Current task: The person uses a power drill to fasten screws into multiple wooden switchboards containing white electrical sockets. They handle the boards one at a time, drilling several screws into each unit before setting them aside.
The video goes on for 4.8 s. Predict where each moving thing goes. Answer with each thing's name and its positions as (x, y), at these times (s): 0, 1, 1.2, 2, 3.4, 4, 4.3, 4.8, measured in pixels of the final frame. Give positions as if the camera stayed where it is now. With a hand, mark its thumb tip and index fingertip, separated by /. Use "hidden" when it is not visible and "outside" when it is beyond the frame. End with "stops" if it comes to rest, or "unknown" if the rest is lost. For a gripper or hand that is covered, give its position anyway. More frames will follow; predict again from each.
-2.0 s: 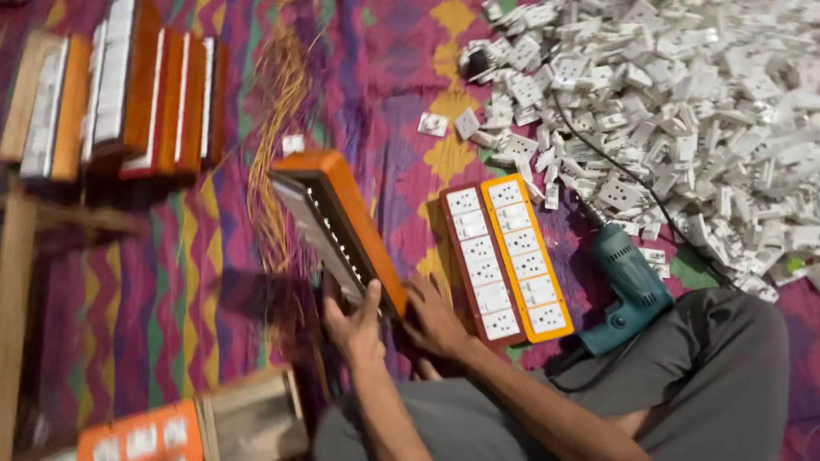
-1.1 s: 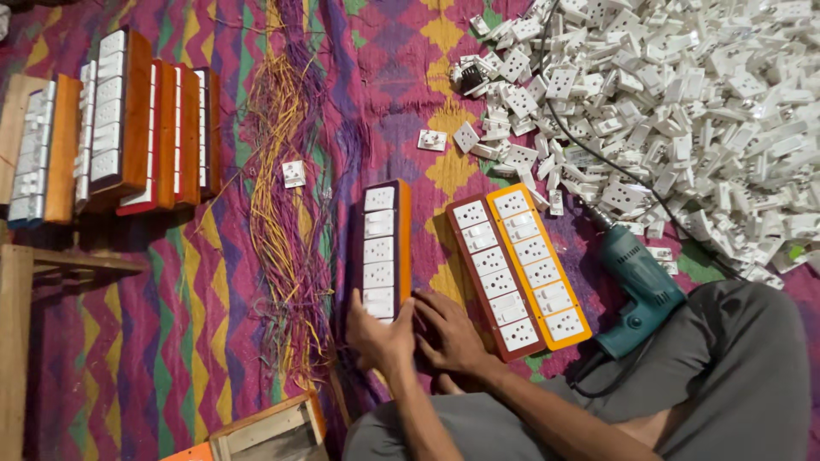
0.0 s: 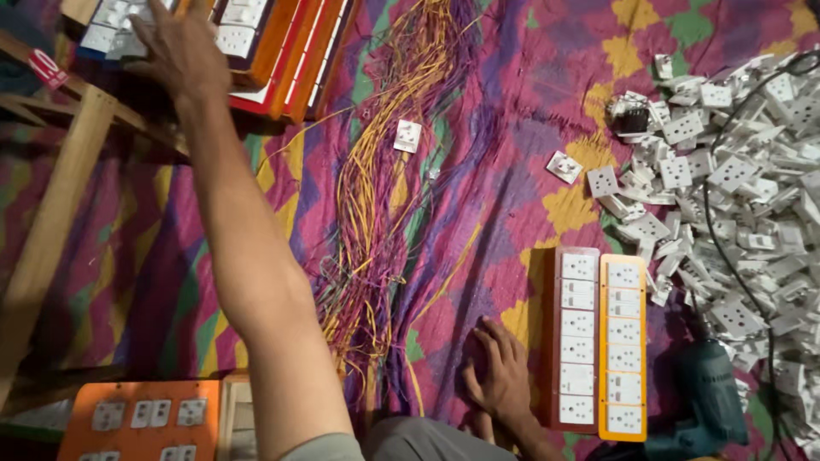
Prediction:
dark-faced switchboard with orange wooden sides: (246, 28) hidden hidden outside stops
red-brown wooden switchboard: (577, 339) (577, 339) (577, 339) (599, 345) (594, 352) (591, 356) (595, 354) (581, 383)
teal power drill: (707, 391) (707, 391) (707, 391) (707, 391) (707, 391) (707, 391) (707, 391) (736, 419)
left hand: (209, 37)/outside (479, 312)/(485, 290) (484, 314)/(492, 293) (602, 410)/(578, 333) (600, 411)/(536, 365) (600, 414)/(535, 373) (605, 412)/(539, 369) (586, 370)/(610, 353)
right hand: (472, 364)/(481, 332) outside/(734, 460) outside outside outside outside (682, 434)/(704, 427) (712, 440)/(722, 431)

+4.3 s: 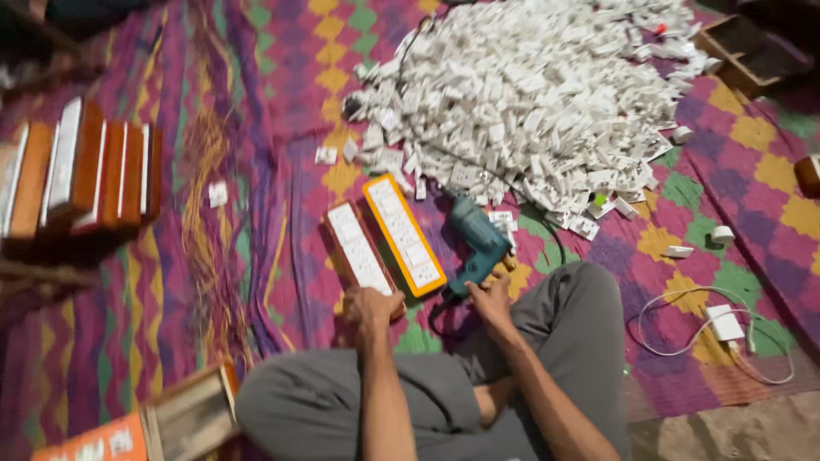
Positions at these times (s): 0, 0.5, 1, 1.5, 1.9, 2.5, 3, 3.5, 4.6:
red-brown wooden switchboard: (361, 256) (360, 278) (354, 275) (379, 284) (375, 301) (367, 303) (371, 291) (371, 296) (361, 301)
teal power drill: (479, 238) (481, 249) (483, 220) (485, 228) (485, 229) (482, 227) (481, 223) stops
left hand: (399, 292)/(346, 290) (364, 270)/(372, 251) (349, 284)/(356, 249) (369, 310)/(364, 256) (388, 310)/(364, 270) (388, 310)/(356, 274) (384, 301)/(355, 265) (379, 309)/(361, 265) (368, 313)/(359, 286)
right hand: (469, 283)/(489, 273) (468, 269)/(484, 263) (478, 247)/(497, 231) (481, 246)/(497, 236) (477, 245)/(486, 235) (474, 244)/(481, 239) stops

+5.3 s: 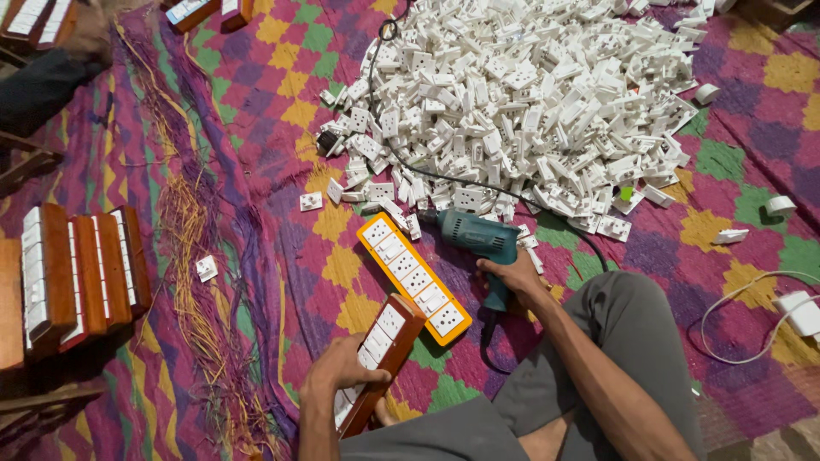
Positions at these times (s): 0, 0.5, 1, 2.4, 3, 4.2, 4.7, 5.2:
red-brown wooden switchboard: (375, 362) (382, 342) (391, 327) (403, 336) (402, 331) (394, 329) (392, 336) (388, 338)
left hand: (382, 379)/(371, 345) (388, 363)/(367, 314) (408, 351)/(385, 296) (386, 391)/(363, 343) (383, 379)/(361, 334) (382, 373)/(352, 325) (364, 385)/(341, 350) (352, 385)/(340, 369)
right hand: (480, 262)/(483, 258) (481, 263)/(485, 261) (484, 259)/(487, 254) (490, 264)/(493, 261) (495, 262)/(502, 255) (443, 327)/(447, 288) (457, 328)/(466, 278) (450, 330)/(456, 276)

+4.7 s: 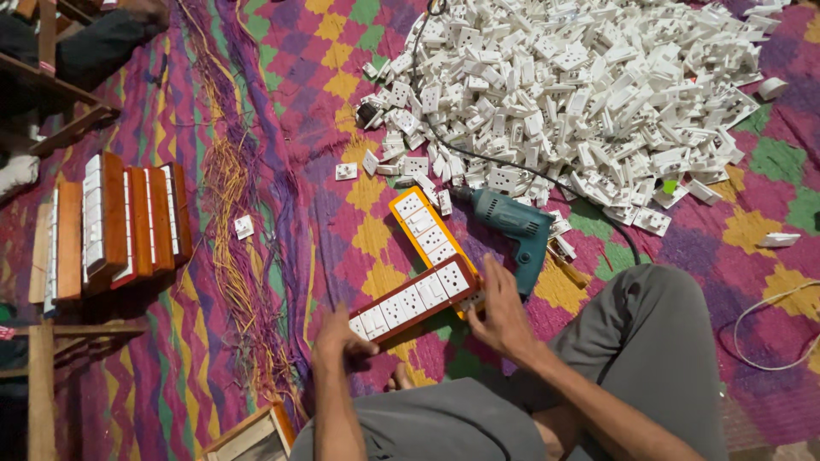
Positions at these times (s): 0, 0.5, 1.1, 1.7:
red-brown wooden switchboard: (404, 305) (400, 307) (399, 298) (380, 305)
left hand: (370, 348)/(351, 312) (358, 346)/(348, 330) (396, 327)/(392, 273) (381, 338)/(361, 299)
right hand: (470, 306)/(487, 258) (463, 307)/(478, 255) (526, 262)/(541, 246) (517, 252)/(540, 246)

